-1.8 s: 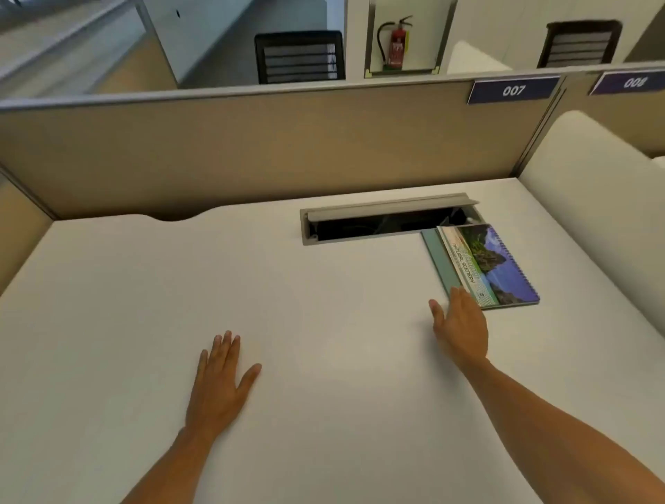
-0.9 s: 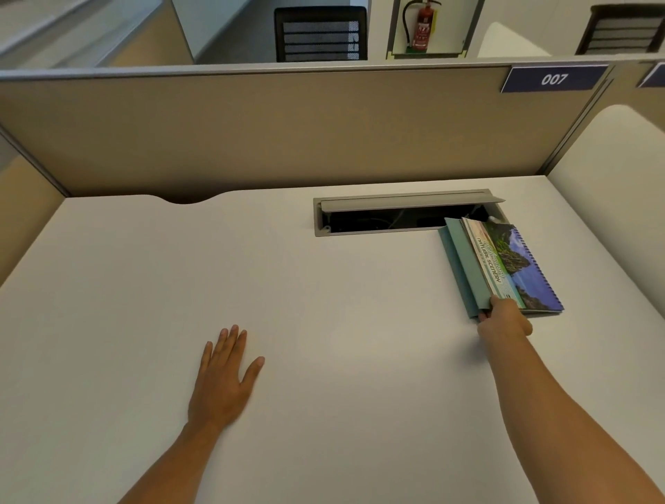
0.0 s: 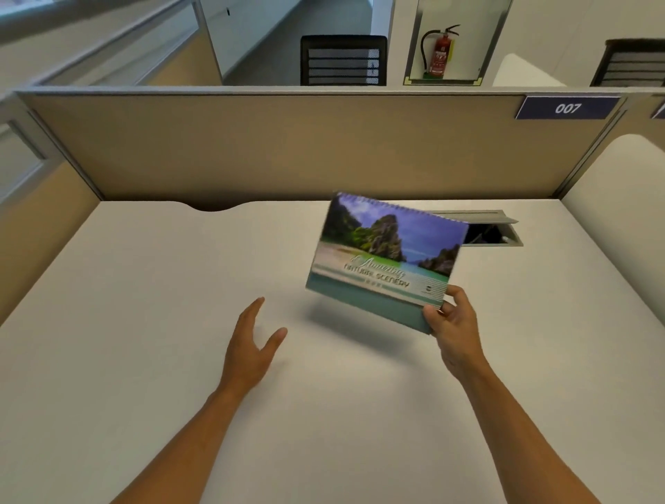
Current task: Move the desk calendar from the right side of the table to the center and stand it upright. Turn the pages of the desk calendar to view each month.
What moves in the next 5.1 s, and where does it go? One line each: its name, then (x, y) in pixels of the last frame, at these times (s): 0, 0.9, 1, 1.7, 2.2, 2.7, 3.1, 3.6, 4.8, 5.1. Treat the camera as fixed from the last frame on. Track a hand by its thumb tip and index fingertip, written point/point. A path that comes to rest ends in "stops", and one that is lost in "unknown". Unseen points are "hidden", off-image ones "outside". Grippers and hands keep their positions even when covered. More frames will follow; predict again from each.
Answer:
spiral-bound desk calendar: (387, 261) (293, 253) (289, 248) (285, 240) (285, 238) (282, 236) (285, 239) (286, 239) (280, 234) (286, 241)
left hand: (283, 330)/(263, 298) (249, 293)/(242, 266) (248, 289)/(239, 263) (249, 283)/(239, 265) (247, 295)/(240, 276) (251, 284)/(244, 266) stops
right hand: (424, 308)/(432, 294) (345, 272)/(340, 258) (340, 267)/(335, 254) (329, 263)/(339, 253) (343, 240)/(352, 224) (334, 174)/(356, 154) (329, 255)/(342, 242) (331, 254)/(342, 251) (361, 156)/(335, 157) (341, 179)/(331, 176)

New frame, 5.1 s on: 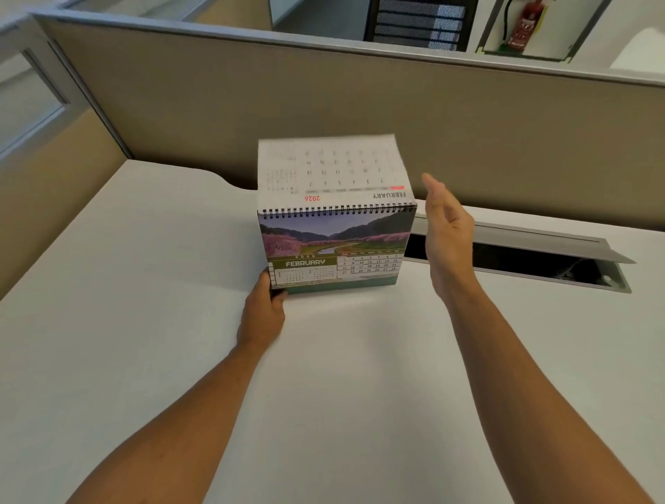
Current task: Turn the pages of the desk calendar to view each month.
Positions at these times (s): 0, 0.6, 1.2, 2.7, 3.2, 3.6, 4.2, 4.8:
right hand: (433, 187)/(415, 179) (386, 273)/(395, 253) (401, 282)/(409, 279) (382, 259)/(398, 241) (394, 281)/(404, 272) (411, 278)/(410, 286) (453, 183)/(421, 185) (401, 229)/(417, 210)

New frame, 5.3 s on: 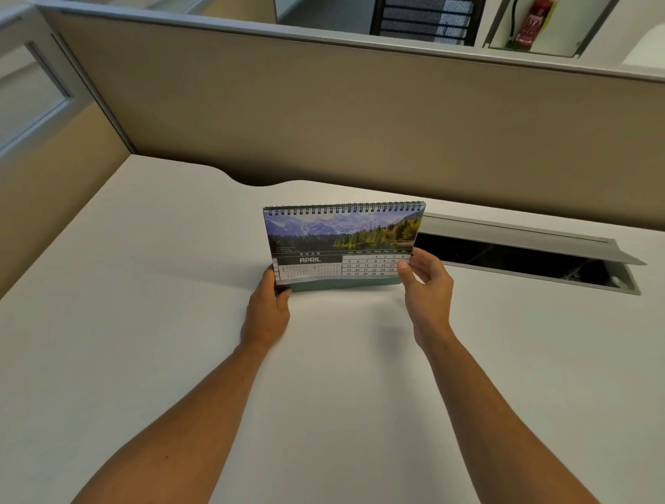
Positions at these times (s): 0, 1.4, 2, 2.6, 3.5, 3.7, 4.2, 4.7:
left hand: (288, 290)/(282, 269) (286, 291)/(282, 271) (289, 289)/(283, 269) (288, 290)/(281, 269) (291, 296)/(287, 282) (287, 291)/(282, 270) stops
right hand: (402, 261)/(412, 250) (452, 216)/(430, 214) (405, 252)/(412, 224) (407, 263)/(423, 249) (438, 235)/(443, 221) (451, 184)/(437, 179) (417, 214)/(425, 183) (403, 252)/(412, 223)

